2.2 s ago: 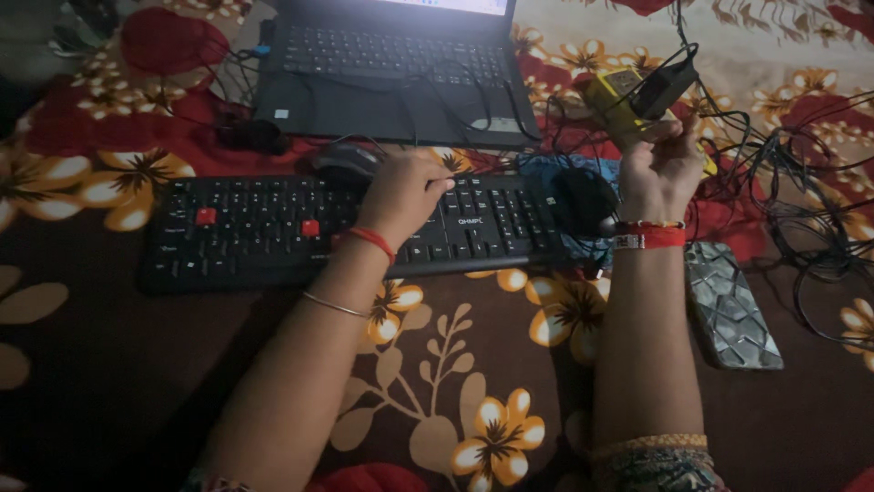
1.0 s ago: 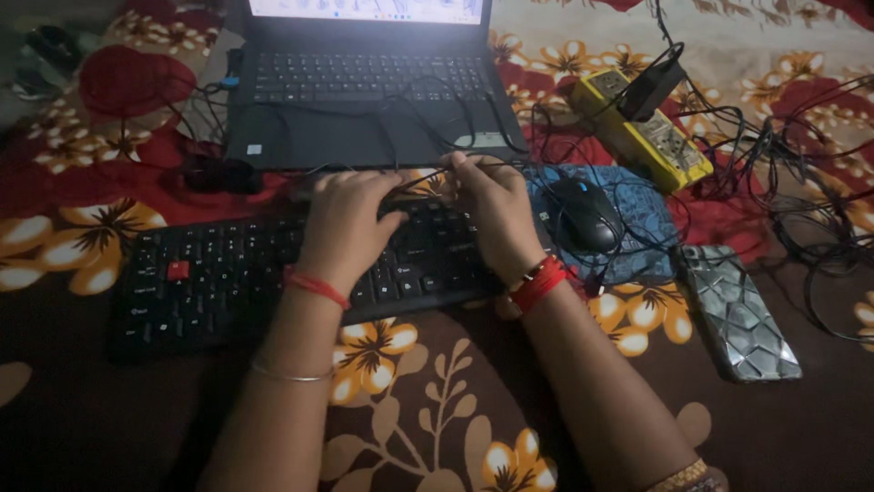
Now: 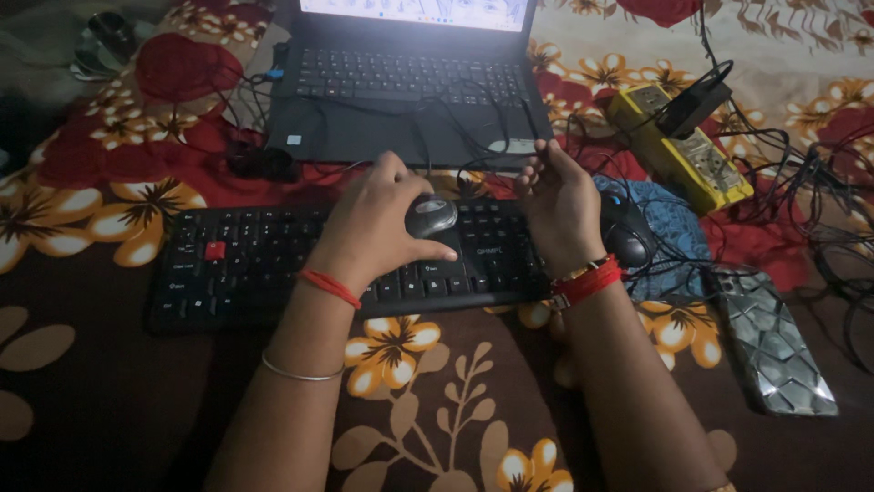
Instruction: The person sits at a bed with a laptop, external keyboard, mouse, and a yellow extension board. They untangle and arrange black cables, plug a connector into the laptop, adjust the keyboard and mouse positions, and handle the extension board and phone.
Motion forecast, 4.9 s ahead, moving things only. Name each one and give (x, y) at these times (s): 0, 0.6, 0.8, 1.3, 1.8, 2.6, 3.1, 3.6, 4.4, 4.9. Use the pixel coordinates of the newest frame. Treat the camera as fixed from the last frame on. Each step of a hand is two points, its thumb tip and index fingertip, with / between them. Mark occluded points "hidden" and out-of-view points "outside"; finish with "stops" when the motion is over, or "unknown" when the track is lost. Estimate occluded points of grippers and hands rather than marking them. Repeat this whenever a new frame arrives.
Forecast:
grey and black computer mouse: (417, 216) (412, 218) (418, 218) (388, 222) (388, 222) (388, 222) (388, 222) (370, 181) (245, 175) (157, 217)
thin black cable: (498, 159) (498, 157) (500, 158) (492, 167) (497, 174) (557, 178) (542, 162) (548, 152) (503, 152) (485, 149)
left hand: (447, 258)/(427, 198) (438, 260)/(421, 194) (449, 227)/(431, 187) (480, 197)/(481, 165) (474, 187)/(476, 190) (465, 226)/(471, 229) (459, 217)/(463, 217) (440, 213)/(430, 184) (274, 197)/(256, 156) (202, 219)/(194, 190)
right hand: (557, 142)/(541, 145) (549, 145)/(535, 151) (548, 146)/(533, 152) (532, 140)/(515, 148) (539, 146)/(526, 156) (716, 107)/(700, 116) (706, 98)/(685, 106) (702, 103)/(688, 111) (597, 120)/(588, 133) (575, 126)/(561, 139)

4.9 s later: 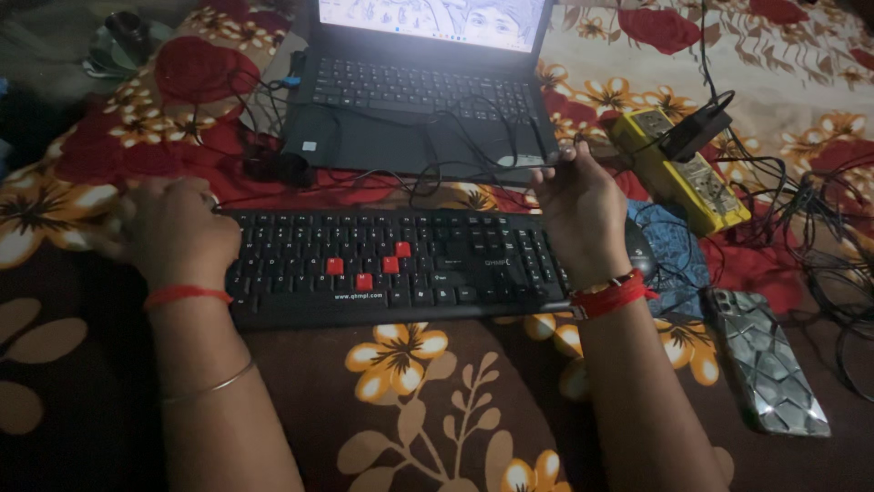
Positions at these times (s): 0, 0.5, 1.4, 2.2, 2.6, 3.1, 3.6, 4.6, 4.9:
thin black cable: (498, 164) (495, 164) (507, 141) (513, 130) (530, 140) (521, 154) (495, 158) (512, 194) (507, 186)
left hand: (218, 220)/(211, 191) (393, 131)/(401, 116) (470, 131)/(466, 138) (442, 121)/(410, 161) (470, 152)/(445, 165) (459, 154)/(437, 168) (450, 149)/(430, 162) (461, 210)/(446, 205) (454, 208)/(440, 199)
right hand: (586, 146)/(573, 158) (574, 147)/(562, 155) (604, 144)/(584, 148) (654, 127)/(629, 144) (656, 130)/(643, 123) (648, 134)/(636, 128) (586, 150)/(568, 149) (628, 142)/(620, 130) (621, 135)/(608, 127)

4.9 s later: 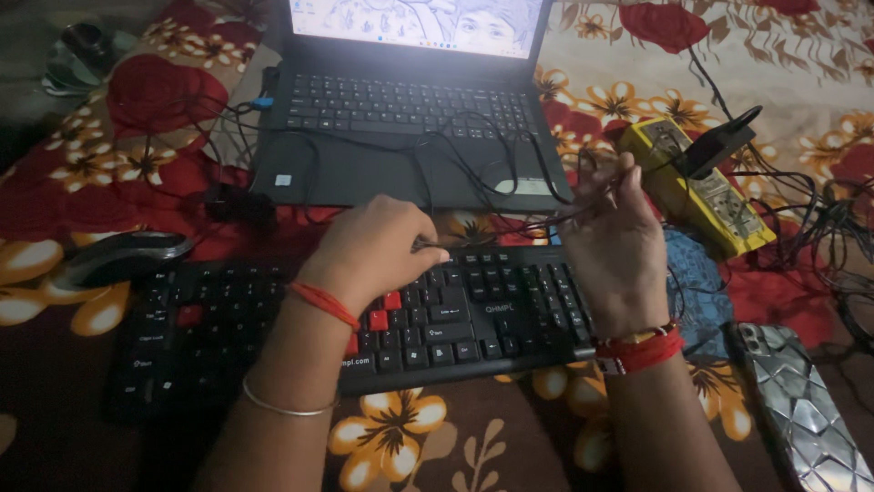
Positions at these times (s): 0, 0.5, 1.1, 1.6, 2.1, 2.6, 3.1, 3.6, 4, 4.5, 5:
thin black cable: (508, 232) (537, 213) (529, 199) (505, 222) (484, 219) (481, 220) (490, 218) (473, 202) (471, 207) (478, 201) (474, 199)
left hand: (448, 259)/(432, 246) (516, 253)/(506, 216) (497, 209)/(487, 208) (471, 231)/(457, 237) (474, 256)/(457, 255) (477, 259)/(456, 256) (472, 248)/(482, 225) (465, 187)/(473, 171) (467, 176)/(471, 172) (441, 145)/(466, 164) (430, 149)/(456, 170)
right hand: (641, 172)/(626, 163) (639, 169)/(624, 164) (632, 175)/(618, 167) (599, 216)/(601, 259) (505, 224)/(516, 179) (505, 233)/(509, 212) (500, 229)/(509, 213) (499, 243)/(493, 218) (489, 244)/(486, 221) (505, 236)/(504, 220) (492, 223)/(494, 213)

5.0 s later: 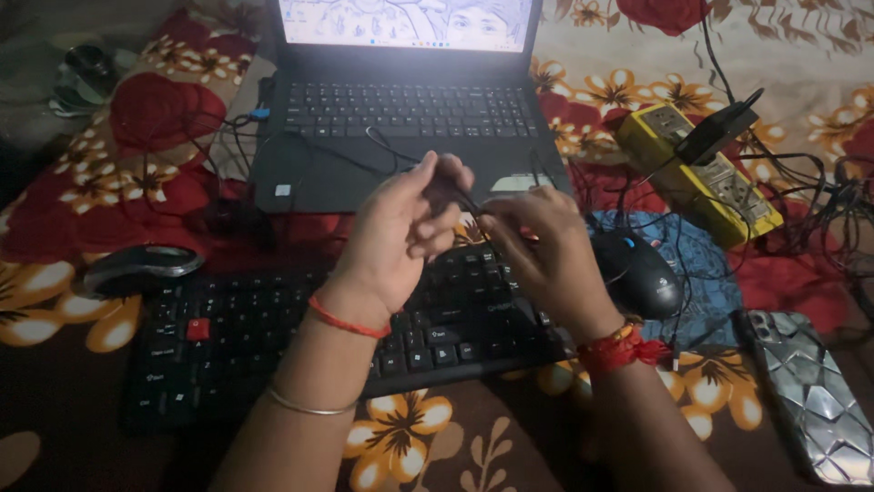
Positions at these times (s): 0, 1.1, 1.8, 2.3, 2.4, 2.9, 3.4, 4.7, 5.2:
thin black cable: (467, 202) (448, 163) (445, 192) (456, 198) (458, 199) (433, 209) (454, 212) (447, 202) (447, 228)
small black wired device: (239, 221) (208, 217) (234, 208) (248, 208) (248, 208) (252, 222) (275, 203) (274, 218) (274, 218)
left hand: (420, 155)/(447, 174) (309, 128)/(342, 139) (385, 141)/(403, 165) (427, 164)/(442, 186) (423, 165)/(445, 185) (372, 151)/(405, 162) (414, 156)/(422, 198) (387, 152)/(409, 175) (389, 173)/(412, 200)
right hand: (486, 225)/(488, 214) (583, 192)/(585, 186) (479, 226)/(483, 177) (469, 232)/(461, 190) (468, 232)/(461, 193) (466, 234)/(463, 221) (487, 217)/(491, 209) (471, 228)/(469, 204) (465, 253)/(469, 229)

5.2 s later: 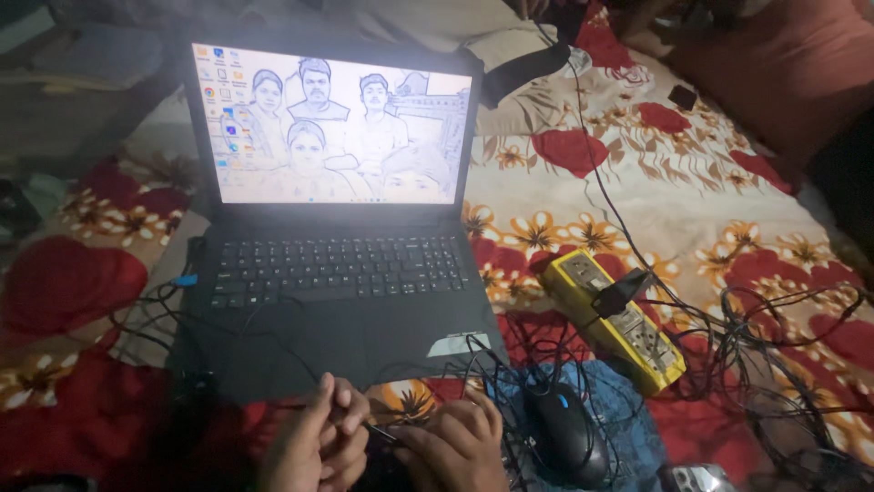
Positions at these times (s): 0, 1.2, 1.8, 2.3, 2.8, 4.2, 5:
left hand: (320, 375)/(343, 401) (312, 385)/(334, 403) (310, 384)/(332, 401) (309, 385)/(332, 404) (310, 384)/(330, 404) (314, 381)/(334, 400) (338, 380)/(363, 393)
right hand: (400, 453)/(402, 432) (395, 460)/(395, 442) (392, 458)/(393, 440) (391, 458)/(392, 440) (389, 458)/(391, 442) (399, 448)/(401, 428) (412, 437)/(414, 419)

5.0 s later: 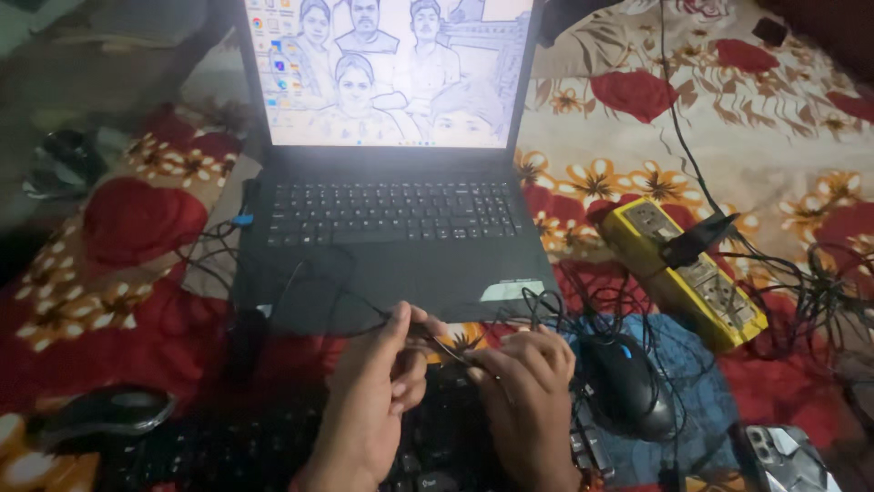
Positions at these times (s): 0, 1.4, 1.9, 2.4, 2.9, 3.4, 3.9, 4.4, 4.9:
thin black cable: (445, 348) (463, 349) (466, 355) (450, 360) (444, 350) (419, 328) (405, 335) (409, 350) (412, 335)
small black wired device: (249, 339) (249, 339) (249, 339) (249, 339) (249, 339) (242, 346) (246, 347) (240, 355) (242, 353)
left hand: (398, 308)/(423, 323) (420, 323)/(449, 337) (425, 325)/(447, 336) (431, 325)/(455, 335) (399, 318)/(429, 319) (332, 307)/(361, 293) (317, 306)/(346, 308) (294, 310)/(333, 343) (284, 312)/(329, 342)
right hand: (472, 371)/(475, 351) (496, 366)/(496, 358) (496, 371)/(498, 366) (471, 390)/(468, 374) (469, 374)/(469, 364) (500, 349)/(505, 345) (488, 357)/(493, 350) (480, 363)/(482, 355) (485, 361)/(482, 353)

